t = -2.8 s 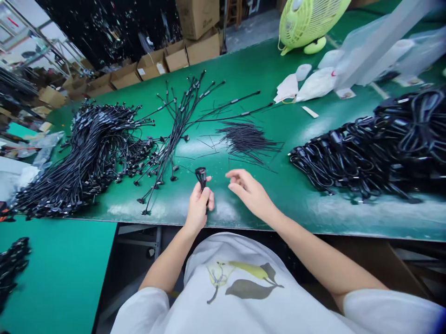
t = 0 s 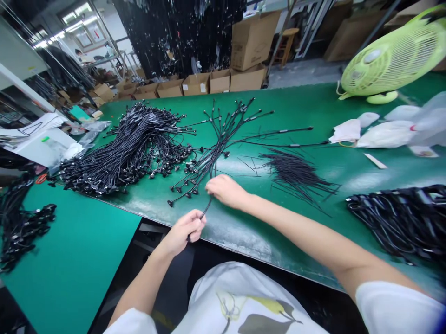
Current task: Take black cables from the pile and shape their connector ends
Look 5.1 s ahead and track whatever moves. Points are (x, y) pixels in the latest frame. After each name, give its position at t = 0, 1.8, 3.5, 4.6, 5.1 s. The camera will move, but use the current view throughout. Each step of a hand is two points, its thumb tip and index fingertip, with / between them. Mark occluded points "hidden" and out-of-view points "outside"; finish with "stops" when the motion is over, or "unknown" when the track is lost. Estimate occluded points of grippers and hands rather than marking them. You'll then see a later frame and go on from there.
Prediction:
black cable with connectors: (211, 197) (202, 195) (242, 198) (270, 221) (286, 236)
left hand: (201, 222)/(203, 225) (206, 201)/(201, 206) (232, 206)/(235, 210) (261, 230)/(264, 238) (273, 230)/(278, 251)
right hand: (213, 187)/(209, 188) (291, 219)/(299, 218) (264, 232)/(264, 238) (292, 206)/(273, 207) (307, 189)/(280, 204)

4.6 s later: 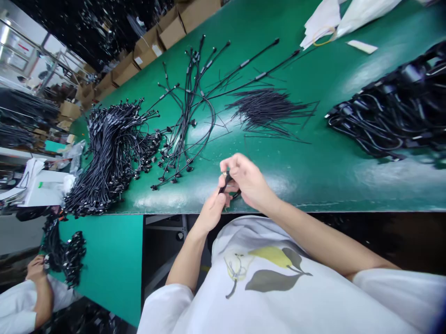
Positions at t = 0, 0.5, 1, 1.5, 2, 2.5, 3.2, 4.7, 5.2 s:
black cable with connectors: (227, 184) (241, 194) (238, 196) (249, 202) (236, 178) (237, 182) (227, 188) (231, 183) (226, 185)
thin black twist tie: hidden hidden hidden hidden (313, 145) (233, 188) hidden hidden hidden
left hand: (224, 194)/(235, 197) (232, 192)/(246, 206) (238, 197)/(238, 205) (248, 202)/(248, 212) (236, 181)/(239, 190) (234, 187)/(240, 179) (231, 193)/(227, 176) (213, 174)/(237, 180) (242, 201)/(242, 206)
right hand: (229, 166)/(225, 169) (238, 142)/(227, 165) (243, 197)/(245, 195) (252, 199)/(253, 196) (310, 149)/(313, 151) (246, 192)/(242, 195) (238, 195)/(237, 193) unknown

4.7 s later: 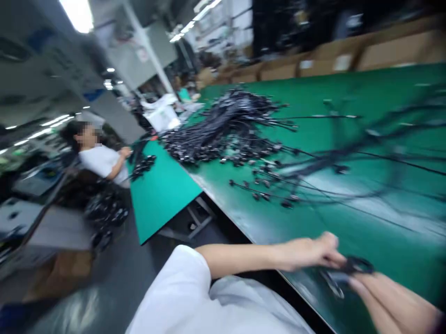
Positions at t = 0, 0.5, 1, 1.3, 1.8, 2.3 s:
black cable with connectors: (346, 271) (353, 272) (398, 294) (406, 288) (416, 305) (411, 309)
left hand: (330, 239)/(358, 277) (362, 311)/(354, 315) (384, 302)/(406, 298) (407, 298)/(406, 295) (435, 321)/(419, 313) (432, 323)/(409, 317)

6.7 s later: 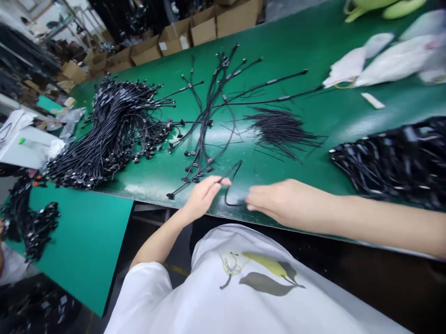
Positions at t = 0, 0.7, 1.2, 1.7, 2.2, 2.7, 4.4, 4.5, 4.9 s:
black cable with connectors: (229, 186) (220, 170) (227, 179) (235, 183) (249, 204) (257, 197) (252, 176) (250, 176) (244, 176)
left hand: (218, 183)/(224, 184) (203, 174)/(207, 164) (223, 179)/(228, 194) (232, 191)/(235, 199) (247, 196)/(258, 212) (260, 199)/(257, 209) (245, 189)/(253, 181) unknown
right hand: (254, 199)/(259, 206) (258, 209)/(265, 216) (234, 170)/(234, 174) (245, 164)/(235, 168) (256, 159)/(243, 170) (261, 158)/(250, 167) (248, 196)/(233, 195) unknown

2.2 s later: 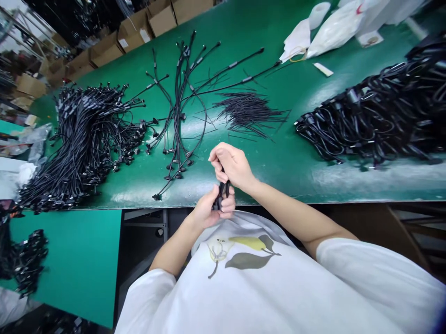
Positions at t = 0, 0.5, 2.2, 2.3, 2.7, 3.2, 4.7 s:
black cable with connectors: (223, 190) (229, 182) (226, 163) (224, 163) (219, 164) (213, 165) (191, 163)
left hand: (221, 183)/(235, 195) (233, 183)/(234, 193) (223, 176)/(230, 167) unknown
right hand: (217, 146)/(212, 159) (222, 145)/(218, 155) (225, 183)/(212, 184) unknown

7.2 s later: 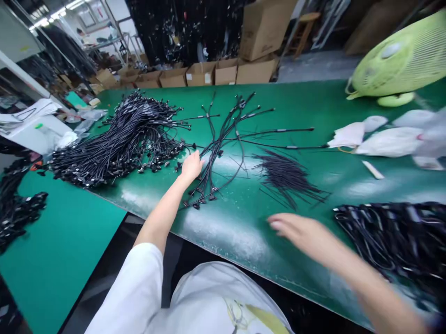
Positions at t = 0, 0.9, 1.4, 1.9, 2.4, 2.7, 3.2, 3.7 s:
black cable with connectors: (242, 156) (232, 142) (233, 214) (207, 186) (200, 196) (231, 220) (233, 216) (251, 230)
left hand: (202, 163)/(198, 156) (177, 194)/(181, 204) (205, 212)/(212, 208) (173, 190)/(181, 188) (184, 200)/(191, 201) (233, 233)/(236, 237) (230, 222)/(230, 229) (247, 240)/(239, 254)
right hand: (263, 223)/(259, 224) (281, 113)/(270, 121) unknown

